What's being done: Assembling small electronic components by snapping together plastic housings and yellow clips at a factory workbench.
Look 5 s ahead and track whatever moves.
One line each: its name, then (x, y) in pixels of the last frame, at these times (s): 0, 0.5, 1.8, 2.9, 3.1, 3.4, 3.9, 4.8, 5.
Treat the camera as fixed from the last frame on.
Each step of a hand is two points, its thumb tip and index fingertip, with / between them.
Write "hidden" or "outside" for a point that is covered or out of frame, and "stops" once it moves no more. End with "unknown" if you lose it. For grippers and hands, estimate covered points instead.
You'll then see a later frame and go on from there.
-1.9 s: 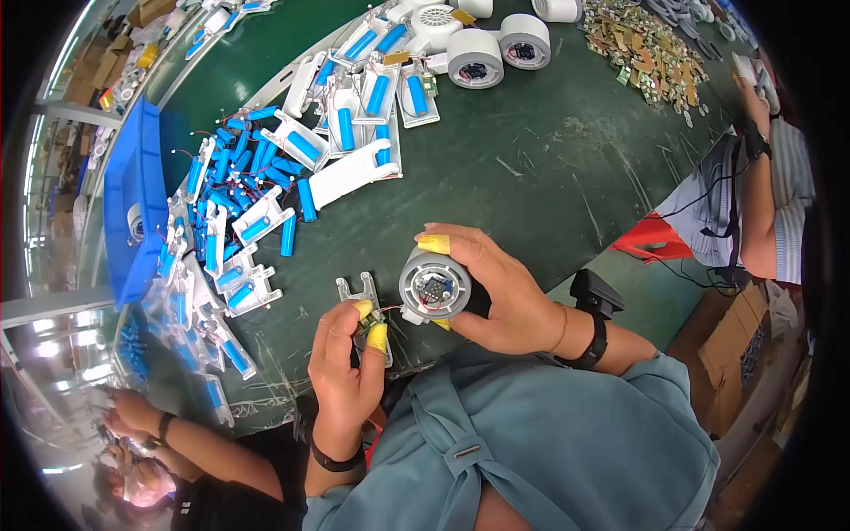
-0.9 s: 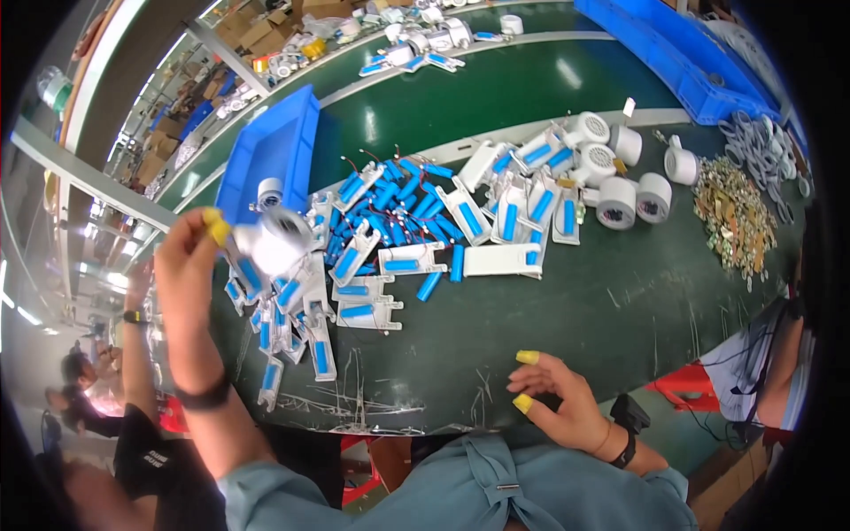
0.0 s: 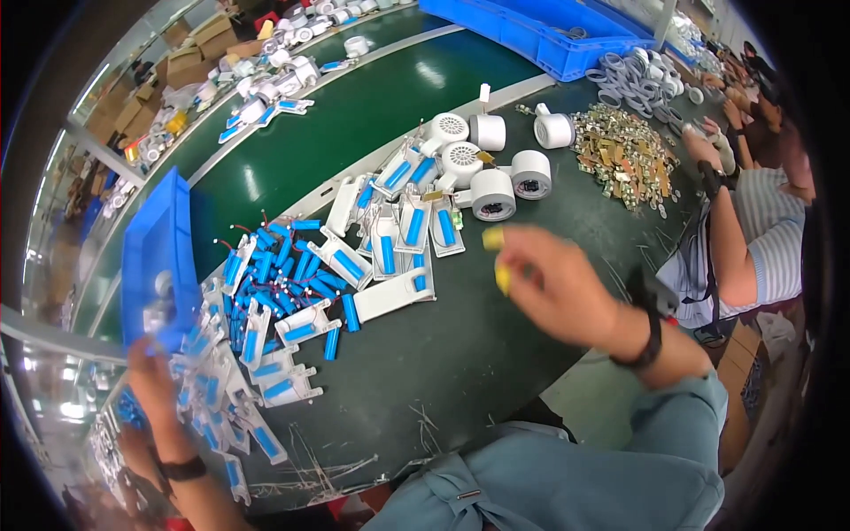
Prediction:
white round fan head with grey rim: (491, 194) (491, 194) (424, 324) (409, 349) stops
white handle shell with blue battery: (287, 388) (287, 388) (313, 413) (369, 416) (370, 416) (365, 420) (370, 428) (370, 408) (362, 406)
left hand: (152, 352)/(143, 339) (273, 453)/(269, 436) (344, 433)/(334, 419) (403, 431)/(399, 417) (403, 433)/(399, 418) (403, 435)/(403, 420) (415, 435)/(407, 418) (411, 437)/(400, 411) (405, 430)/(394, 413)
right hand: (507, 278)/(494, 244) (429, 202)/(438, 195) (463, 362)/(454, 333) (433, 419)/(422, 416) (434, 419)/(422, 416) (436, 419)/(424, 414) (438, 412)/(430, 409) (438, 423)/(418, 413) (459, 401)/(439, 374)

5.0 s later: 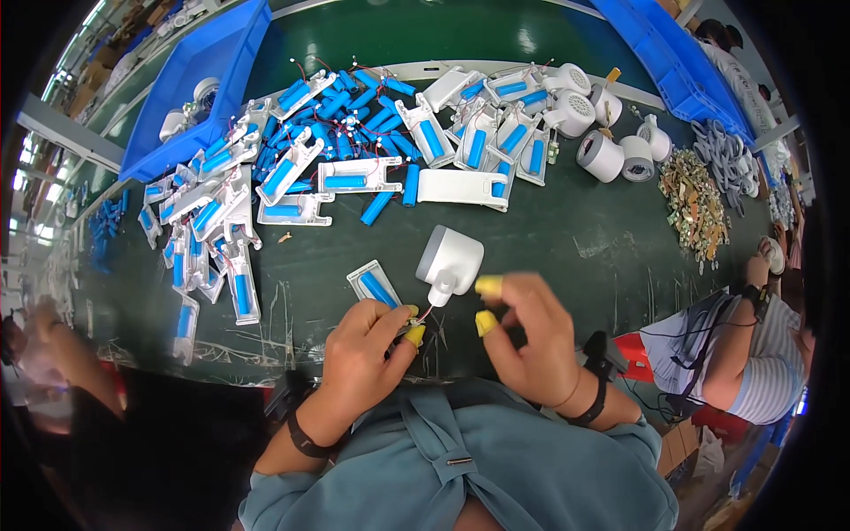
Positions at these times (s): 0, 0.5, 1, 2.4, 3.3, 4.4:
white round fan head with grey rim: (450, 260) (463, 278) (479, 296) (109, 225) (120, 274) (120, 274)
white handle shell with blue battery: (379, 292) (387, 309) (407, 313) (107, 264) hidden hidden
white round fan head with grey rim: (635, 158) (635, 158) (635, 158) (635, 158) (635, 158) (606, 237)
white handle shell with blue battery: (185, 327) (185, 327) (185, 327) (185, 327) (209, 344) (332, 318)
white round fan head with grey rim: (600, 157) (600, 157) (600, 157) (600, 157) (600, 157) (569, 192)
left hand: (407, 338)/(408, 314) (418, 359)/(423, 331) (431, 372)/(440, 343) (86, 250)/(96, 242) (208, 347)/(188, 334) (334, 351)/(335, 332)
right hand: (488, 328)/(487, 288) (465, 311)/(473, 240) (474, 325)/(495, 257) (480, 326)/(474, 277) (525, 273)/(522, 228) (601, 278)/(609, 247)

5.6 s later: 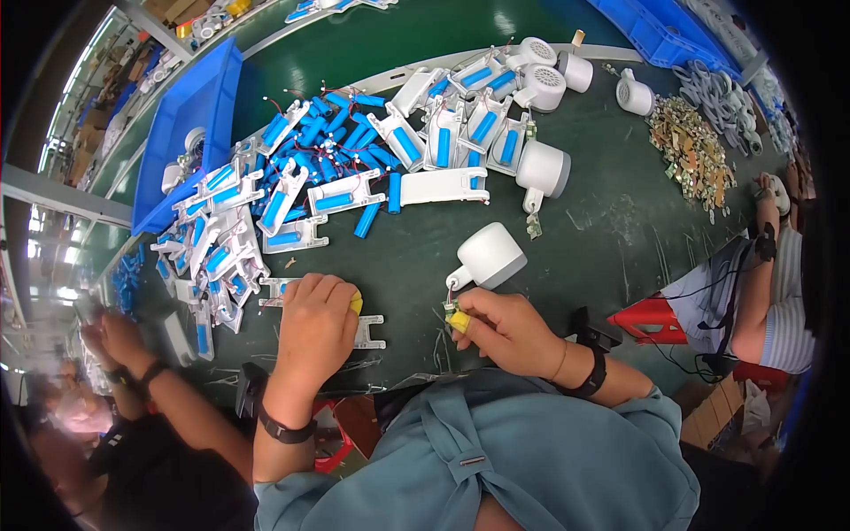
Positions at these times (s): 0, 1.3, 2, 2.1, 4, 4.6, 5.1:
white round fan head with grey rim: (491, 255) (483, 257) (479, 245) (479, 246) (474, 247) (476, 247) (464, 253)
white handle shell with blue battery: (351, 332) (425, 337) (415, 330) (415, 331) (402, 325) (396, 325) (394, 336)
left hand: (345, 310)/(353, 294) (420, 326)/(423, 291) (416, 316)/(419, 297) (415, 315)/(417, 296) (418, 315)/(412, 292) (408, 312)/(405, 289) (402, 325)/(406, 302)
right hand: (464, 322)/(455, 318) (464, 326)/(450, 313) (448, 314)/(446, 299) (448, 313)/(447, 298) (437, 324)/(432, 292) (430, 327)/(426, 297) (465, 325)/(452, 308)

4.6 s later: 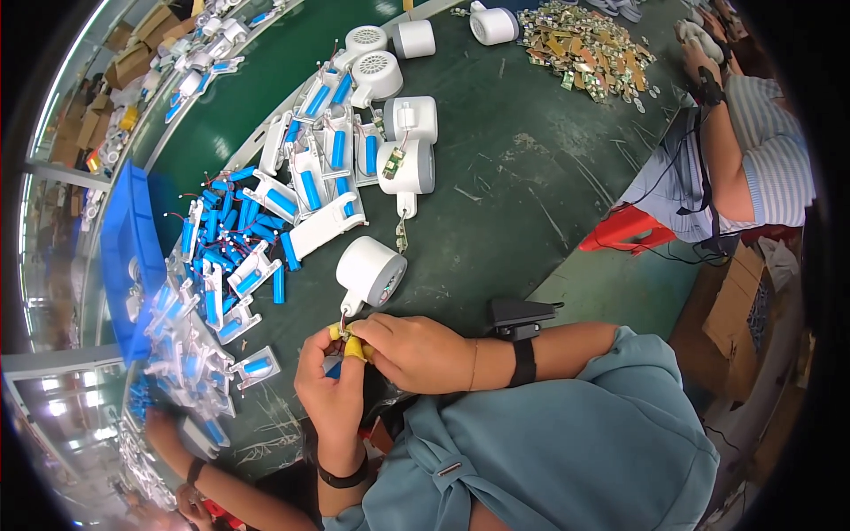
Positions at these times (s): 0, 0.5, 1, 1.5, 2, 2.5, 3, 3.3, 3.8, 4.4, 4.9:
white round fan head with grey rim: (372, 271) (364, 281) (162, 389) (148, 414) (148, 414) (148, 414) (148, 414) (148, 414) (148, 414) hidden hidden
white handle shell with blue battery: (335, 369) (342, 377) (174, 432) (165, 426) (165, 426) (165, 426) (165, 426) (165, 426) (165, 426) hidden hidden
white round fan head with grey rim: (405, 167) (405, 167) (405, 167) (405, 167) (405, 167) (395, 226) (385, 279) (379, 281) (379, 277) stops
white handle shell with blue battery: (212, 430) (212, 430) (212, 430) (212, 430) (252, 432) (313, 402) (331, 398) (331, 395) (330, 393) (306, 392) (311, 380)
left hand: (351, 348)/(338, 330) (350, 362)/(344, 341) (155, 414)/(154, 399) (195, 406)/(186, 401) (250, 435)/(241, 427) (338, 393)/(328, 378) (365, 377)/(357, 358) (369, 374)/(362, 356) (372, 370)/(371, 353) (379, 374)/(375, 351) (374, 371)/(364, 343)
right hand: (373, 356)/(355, 331) (400, 342)/(381, 333) (413, 336)/(394, 333) (419, 329)/(401, 325) (432, 244)/(421, 249) (413, 298)/(411, 305) (408, 352)/(399, 356) (408, 351)/(399, 354) (404, 351)/(402, 354) (403, 343)/(396, 337) (396, 361)/(390, 345)

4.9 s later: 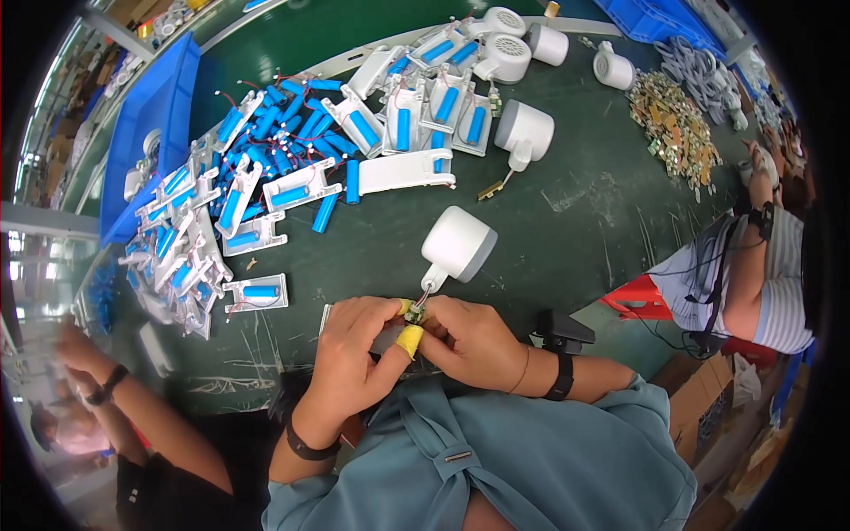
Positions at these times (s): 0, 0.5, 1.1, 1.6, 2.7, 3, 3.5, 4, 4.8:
white round fan head with grey rim: (460, 243) (455, 246) (440, 256) (293, 331) (109, 333) (109, 333) (109, 333) hidden hidden
white handle shell with blue battery: (359, 332) (378, 344) (353, 343) (260, 381) hidden hidden hidden hidden hidden
white round fan head with grey rim: (525, 130) (525, 130) (525, 130) (525, 130) (525, 130) (525, 130) (508, 171) (474, 235) (481, 227)
white handle shell with blue battery: hidden hidden hidden hidden (156, 349) (239, 329) (375, 309) (391, 315) (397, 318)
left hand: (398, 340)/(403, 307) (401, 334)/(397, 313) (359, 329)/(359, 310) (238, 340)/(255, 328) (166, 340)/(159, 338) (234, 365)/(221, 352) (317, 355)/(311, 337) (354, 377)/(364, 363) (413, 357)/(434, 347)
right hand: (420, 336)/(421, 318) (406, 339)/(415, 319) (444, 335)/(444, 327) (464, 321)/(453, 318) (479, 276)/(471, 260) (509, 204)/(494, 186) (500, 228)/(486, 224) (450, 302)/(431, 298) (464, 310)/(442, 291)

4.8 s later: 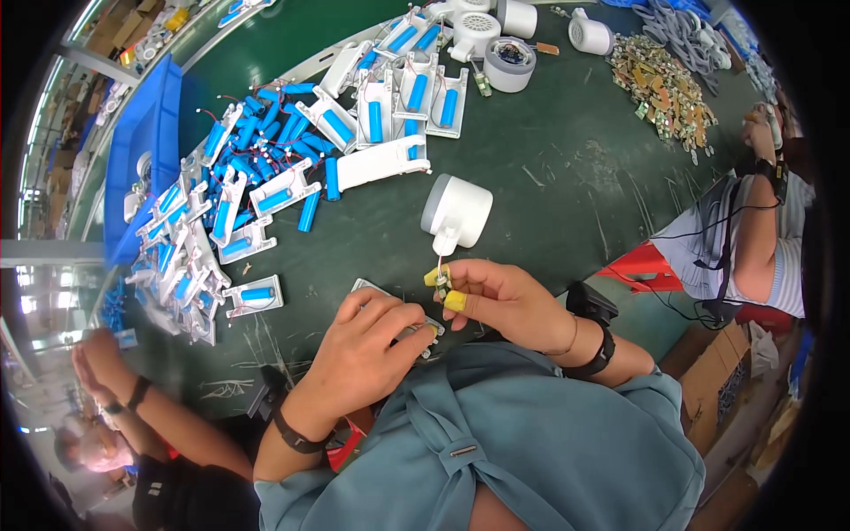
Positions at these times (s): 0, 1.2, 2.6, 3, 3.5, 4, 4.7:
white round fan head with grey rim: (457, 210) (450, 225) (452, 219) (447, 228) (446, 235) stops
white handle shell with blue battery: (389, 309) (402, 337) (360, 288) (347, 295) stops
left hand: (408, 347)/(426, 336) (409, 317)/(409, 294) (406, 299)/(403, 268) (405, 307)/(402, 284) (399, 308)/(400, 286) (408, 313)/(410, 291) (414, 317)/(417, 294)
right hand: (455, 296)/(432, 279) (449, 310)/(434, 297) (448, 305)/(434, 279) (440, 265)/(456, 195) (445, 272)/(460, 195) (456, 274)/(468, 200) (458, 276)/(466, 198)

